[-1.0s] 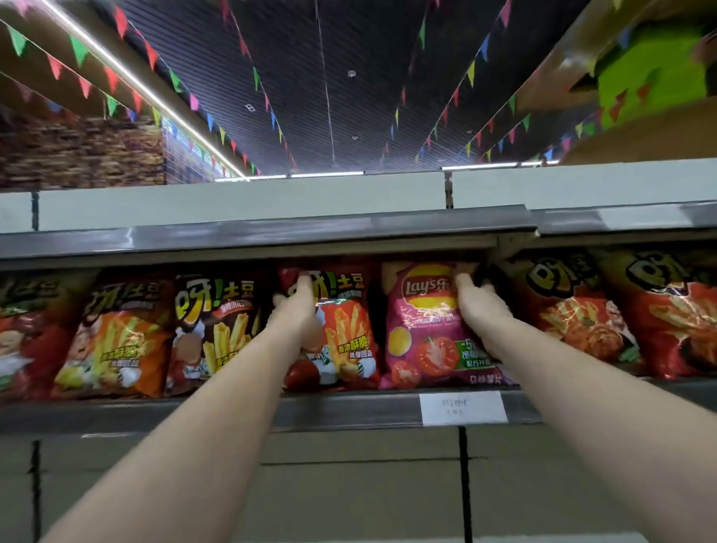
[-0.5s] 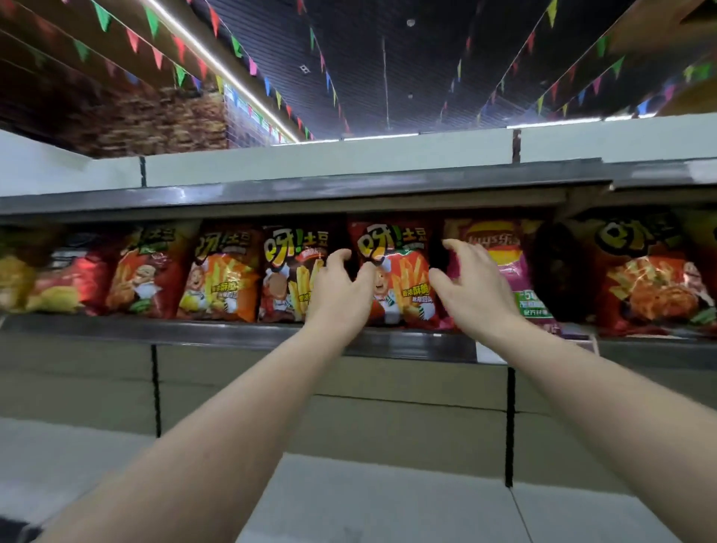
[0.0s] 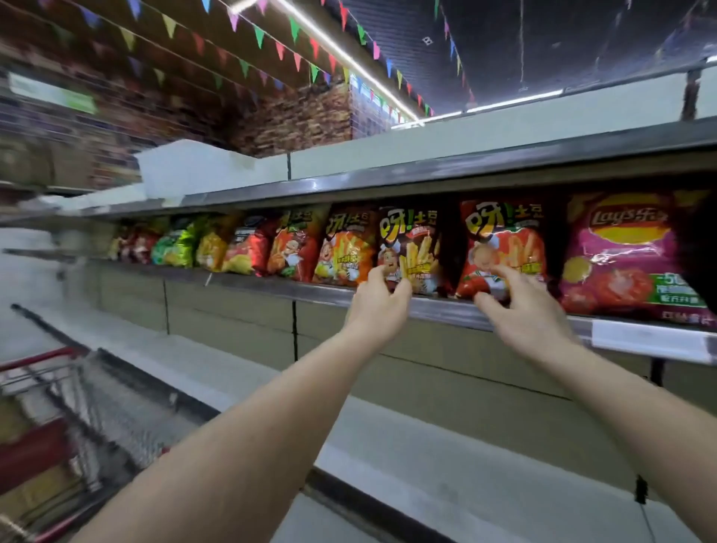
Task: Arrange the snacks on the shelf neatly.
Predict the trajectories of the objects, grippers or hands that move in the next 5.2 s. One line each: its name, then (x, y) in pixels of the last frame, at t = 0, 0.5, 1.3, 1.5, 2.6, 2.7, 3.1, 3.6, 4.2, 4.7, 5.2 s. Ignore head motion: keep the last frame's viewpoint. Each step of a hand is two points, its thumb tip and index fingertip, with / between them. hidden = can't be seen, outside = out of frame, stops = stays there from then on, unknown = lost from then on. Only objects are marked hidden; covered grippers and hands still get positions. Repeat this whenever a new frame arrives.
dark brown potato-stick bag: (409, 249) (409, 249) (408, 253) (392, 249) (411, 254) (411, 254) (415, 252) (415, 252) (415, 252) hidden hidden
olive and red potato-stick bag: (296, 243) (296, 243) (296, 243) (296, 243) (296, 243) (296, 243) (296, 243) (302, 243) (316, 248) (307, 244) (307, 243)
left hand: (407, 272)/(390, 261) (333, 253)/(323, 243) (347, 229)/(335, 230) (348, 228)/(340, 209) (375, 254)/(369, 235) (372, 251)/(367, 230) (310, 253)/(315, 238) (257, 237)/(256, 219) (264, 242)/(271, 232) (245, 239)/(257, 225) (180, 251)/(178, 235)
right hand: (474, 287)/(484, 257) (416, 248)/(435, 224) (409, 232)/(437, 228) (387, 226)/(406, 196) (377, 245)/(405, 229) (381, 246)/(403, 225) (330, 253)/(346, 230) (268, 237)/(278, 217) (271, 240)/(292, 227) (251, 234)/(266, 215) (188, 254)/(192, 234)

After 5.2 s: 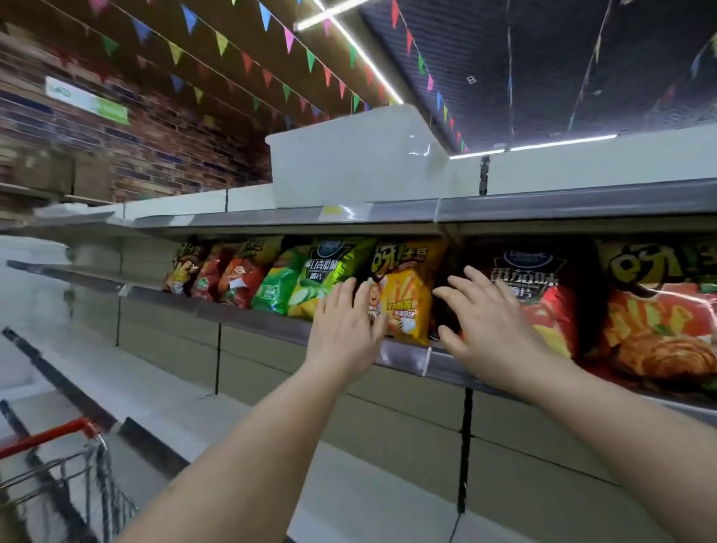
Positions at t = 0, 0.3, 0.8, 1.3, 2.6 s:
yellow potato-stick bag: (403, 289) (399, 288) (428, 296) stops
left hand: (385, 305)/(368, 272) (319, 294)/(315, 266) (349, 286)/(342, 255) (348, 288)/(343, 256) (293, 281)/(276, 273)
right hand: (433, 317)/(427, 276) (374, 299)/(378, 265) (373, 292)/(395, 271) (375, 286)/(401, 259) (394, 269)/(431, 273)

